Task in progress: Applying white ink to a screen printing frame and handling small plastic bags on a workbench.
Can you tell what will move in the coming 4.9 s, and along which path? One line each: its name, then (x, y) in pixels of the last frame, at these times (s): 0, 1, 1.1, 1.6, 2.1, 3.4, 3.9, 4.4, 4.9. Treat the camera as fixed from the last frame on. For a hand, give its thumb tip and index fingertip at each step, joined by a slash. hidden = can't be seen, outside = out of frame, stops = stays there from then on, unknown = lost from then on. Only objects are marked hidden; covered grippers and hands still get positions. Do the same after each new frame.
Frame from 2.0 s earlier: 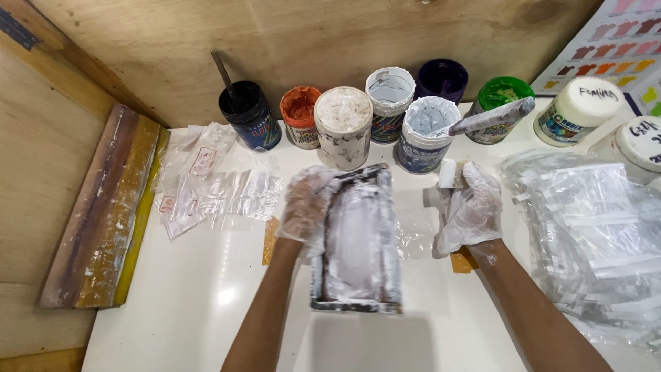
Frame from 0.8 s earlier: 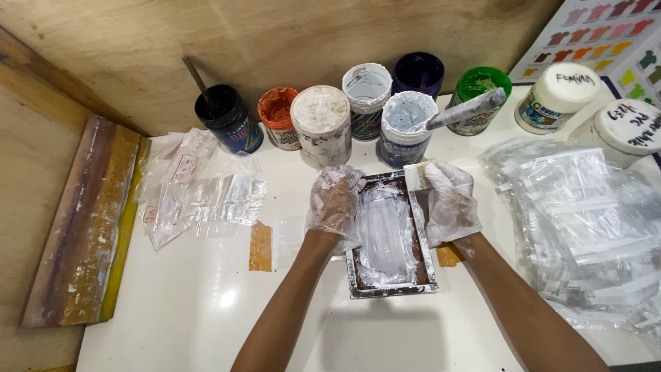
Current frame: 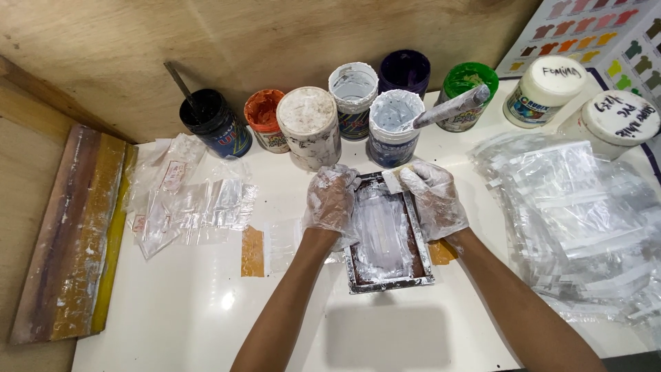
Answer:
small squeegee: (397, 180) (389, 190) (385, 194) (371, 197) (369, 202) (381, 271) (395, 190) (376, 174) (376, 176)
left hand: (350, 175)/(323, 180) (358, 182)/(352, 173) (363, 175)/(348, 171) (352, 174)/(343, 171) (356, 184)/(351, 176) (353, 175)/(345, 168) (367, 184)/(354, 174) (363, 187)/(352, 169) (352, 188)/(344, 167)
right hand: (398, 166)/(394, 174) (406, 175)/(414, 178) (393, 188)/(394, 189) (388, 203)/(386, 206) (385, 214)/(378, 202) (403, 263)/(395, 257) (391, 187)/(388, 190) (375, 176)/(371, 167) (389, 172)/(396, 167)

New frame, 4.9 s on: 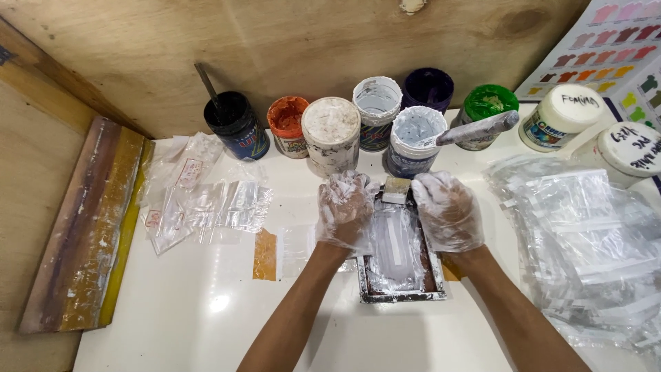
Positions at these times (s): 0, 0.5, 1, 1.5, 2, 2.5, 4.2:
ink-stained screen printing frame: (399, 245) (397, 243) (405, 241) (409, 242) (463, 246) (476, 248) (361, 332)
small squeegee: (396, 190) (396, 190) (403, 187) (407, 185) (447, 177) (463, 170) (310, 317)
left hand: (368, 200)/(362, 179) (346, 197)/(340, 191) (331, 246)/(336, 191) (327, 248)/(334, 193) (317, 250)/(340, 195) (317, 241)/(328, 197) (325, 190)/(324, 173)
right hand: (409, 188)/(416, 183) (408, 203)/(420, 204) (413, 198)/(417, 196) (426, 197)/(423, 192) (463, 190)/(462, 171) (470, 205)/(459, 191) (329, 250)/(311, 212)

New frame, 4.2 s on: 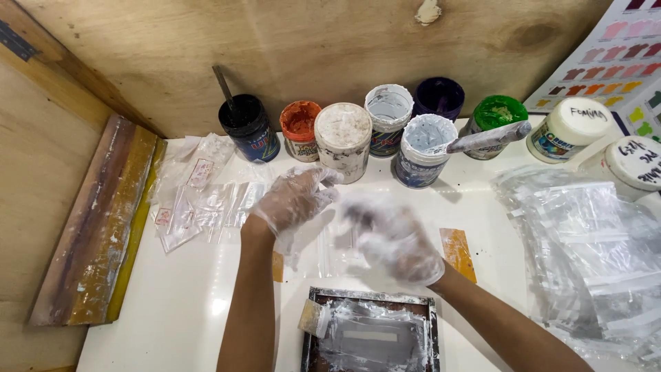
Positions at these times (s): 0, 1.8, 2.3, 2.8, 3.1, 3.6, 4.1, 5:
clear plastic bag: (341, 251) (378, 250) (374, 251) (362, 232) (370, 158) (396, 137) (398, 139) (448, 138)
left hand: (337, 194)/(335, 177) (350, 217)/(356, 215) (369, 223)/(366, 222) (336, 232)/(365, 213) (343, 176)/(341, 180) (339, 171)/(337, 164) (362, 167)/(354, 145) (459, 253)/(452, 179)
right hand: (342, 253)/(325, 215) (581, 108)/(530, 166) (553, 106)/(517, 165) (493, 138)/(456, 187) (521, 222)/(457, 259) (396, 174)/(381, 164) (412, 156)/(392, 139) (473, 147)/(472, 142)

